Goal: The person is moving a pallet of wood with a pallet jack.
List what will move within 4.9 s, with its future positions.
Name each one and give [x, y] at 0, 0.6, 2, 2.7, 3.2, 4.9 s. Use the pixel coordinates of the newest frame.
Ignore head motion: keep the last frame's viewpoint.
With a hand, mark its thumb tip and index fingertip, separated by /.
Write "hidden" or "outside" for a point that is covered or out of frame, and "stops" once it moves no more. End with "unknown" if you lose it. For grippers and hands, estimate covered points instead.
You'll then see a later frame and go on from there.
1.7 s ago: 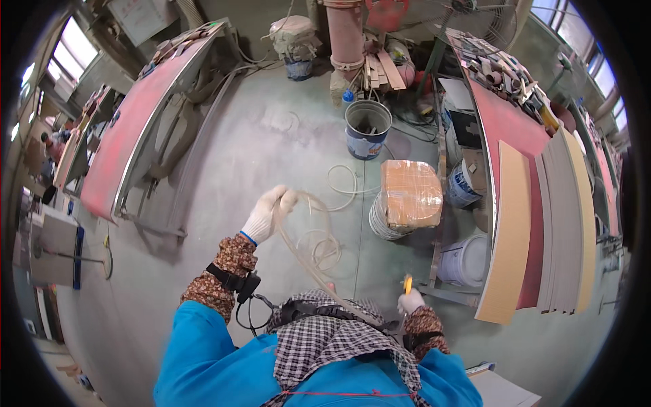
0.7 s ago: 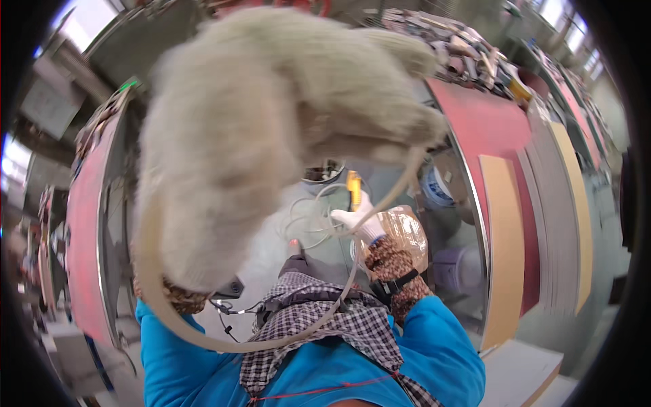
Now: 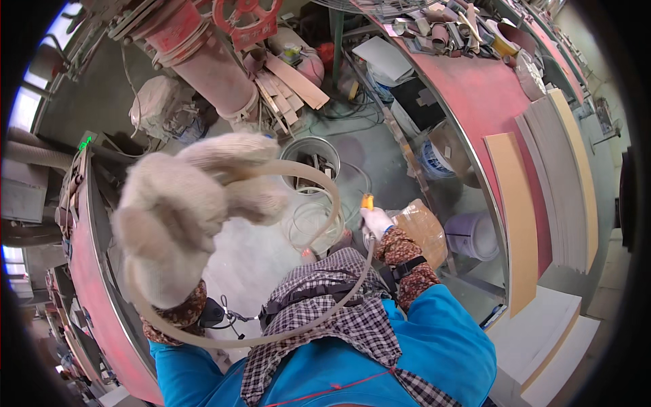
translucent air hose: [158, 324] [234, 251] [320, 214] [317, 168] [297, 177] [259, 134]
yellow air blow gun: [367, 201] [391, 214] [412, 285] [406, 278] [390, 253] [321, 190]
left hand: [120, 221]/[205, 216] [314, 159]/[338, 164] [346, 174]/[348, 173] [368, 108]/[377, 104] [315, 147]/[315, 145] [292, 93]/[298, 89]
right hand: [361, 209]/[359, 218] [379, 232]/[385, 231] [403, 295]/[402, 294] [391, 282]/[395, 280] [380, 261]/[383, 263] [314, 230]/[316, 229]

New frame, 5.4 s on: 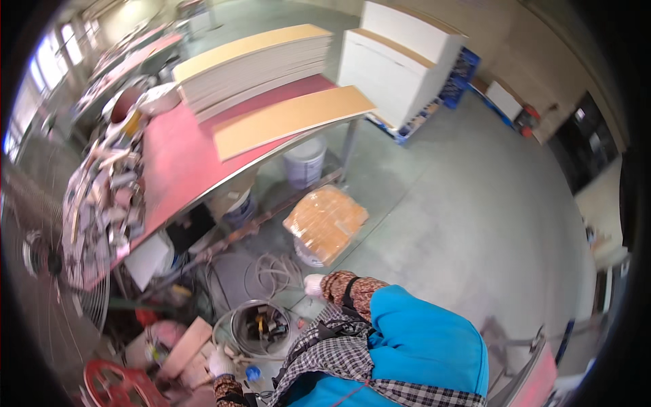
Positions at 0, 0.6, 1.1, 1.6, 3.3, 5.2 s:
translucent air hose: [222, 324] [258, 278] hidden hidden hidden hidden
empty blue plastic pallet: [460, 76] [460, 76] [460, 76] [460, 76] [460, 76] [448, 50]
left hand: [227, 356]/[222, 349] [239, 298]/[236, 294] [293, 233]/[292, 233] [322, 186]/[320, 183] [427, 125]/[426, 126] [462, 64]/[453, 54]
right hand: [311, 295]/[312, 293] [377, 314]/[378, 313] [396, 311]/[398, 313] [414, 286]/[415, 288] [476, 204]/[475, 206] [470, 88]/[462, 76]

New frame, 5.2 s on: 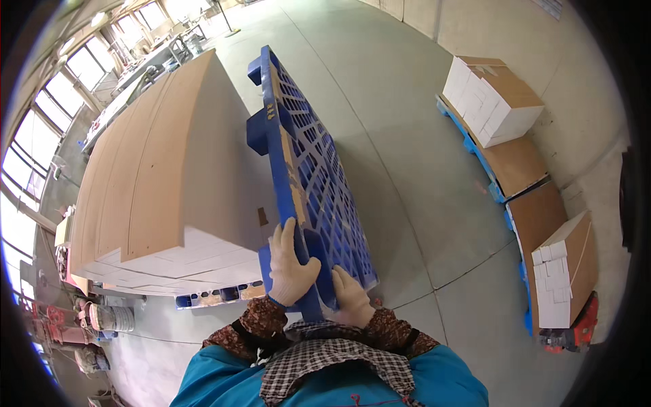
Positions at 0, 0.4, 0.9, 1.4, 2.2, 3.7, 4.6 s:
empty blue plastic pallet: [310, 188] [314, 171] [314, 157] [311, 160] [332, 163] hidden hidden
left hand: [310, 258]/[287, 220] [320, 212]/[288, 181] [328, 207]/[293, 179] [316, 208]/[284, 182] [313, 224]/[311, 213] [311, 332]/[315, 333] outside
right hand: [324, 312]/[334, 270] [334, 276]/[342, 235] [343, 271]/[351, 230] [334, 273]/[340, 233] [364, 262]/[362, 235] outside outside

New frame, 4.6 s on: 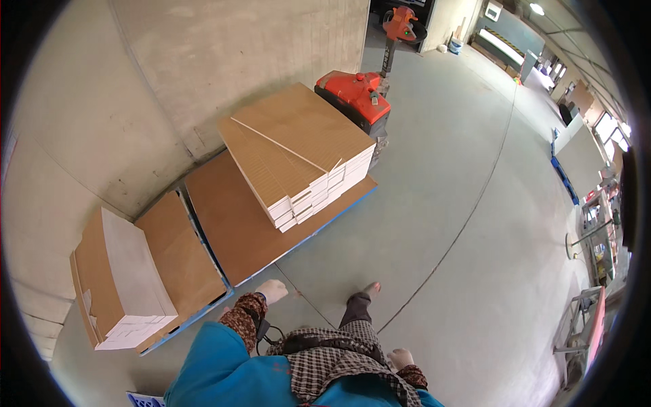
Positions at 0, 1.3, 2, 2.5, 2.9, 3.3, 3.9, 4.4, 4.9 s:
orange electric pallet jack: [356, 100] [356, 100] [480, 37] hidden [486, 42] [473, 63] [455, 67] [460, 64] [467, 71]
left hand: [283, 293]/[282, 295] [395, 118]/[391, 122] [529, 8]/outside unknown
right hand: [385, 358]/[387, 355] [479, 158]/[482, 160] [504, 54]/[498, 54] unknown

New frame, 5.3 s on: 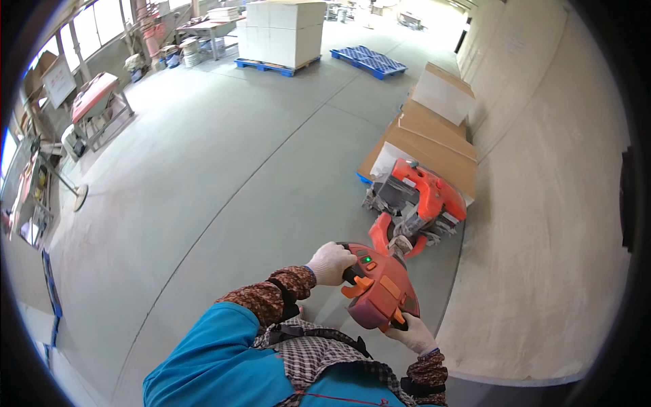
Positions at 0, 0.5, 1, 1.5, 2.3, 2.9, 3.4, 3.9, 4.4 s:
orange electric pallet jack: [417, 201] [361, 175] [399, 185] [449, 221] [503, 267] [512, 285] [516, 277] [503, 237] [462, 226]
left hand: [346, 273]/[347, 267] [283, 247]/[288, 240] [324, 268]/[329, 261] [368, 305]/[370, 300] [454, 337]/[457, 335] [458, 340]/[462, 338] [458, 336]/[460, 334] [437, 314]/[440, 310] [397, 294]/[399, 289]
right hand: [389, 331]/[391, 318] [316, 307]/[324, 295] [364, 328]/[374, 314] [405, 362]/[415, 348] [476, 367]/[479, 358] [481, 371]/[482, 365] [481, 364]/[481, 358] [472, 358]/[477, 346] [430, 337]/[439, 325]

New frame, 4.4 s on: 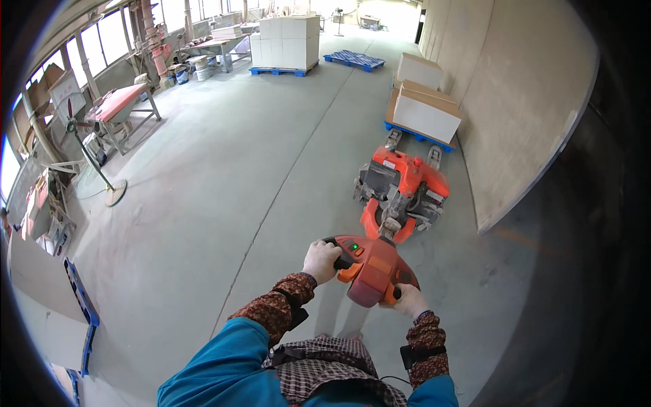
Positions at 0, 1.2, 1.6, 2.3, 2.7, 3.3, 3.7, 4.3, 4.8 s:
orange electric pallet jack: [404, 187] [381, 147] [307, 88] [306, 75] [252, 21] [193, 10] [194, 85] [234, 118] [240, 107]
left hand: [334, 263]/[336, 258] [301, 246]/[302, 242] [247, 156]/[249, 154] [253, 145]/[256, 141] [204, 52]/[207, 51] [153, 45]/[156, 42] [172, 111]/[175, 106] [202, 124]/[203, 121] [213, 118]/[213, 116]
right hand: [381, 306]/[393, 293] [350, 296]/[367, 282] [280, 185]/[293, 180] [290, 172]/[302, 163] [206, 51]/[220, 53] [138, 40]/[151, 43] [159, 110]/[162, 122] [185, 134]/[190, 133] [202, 121]/[199, 133]

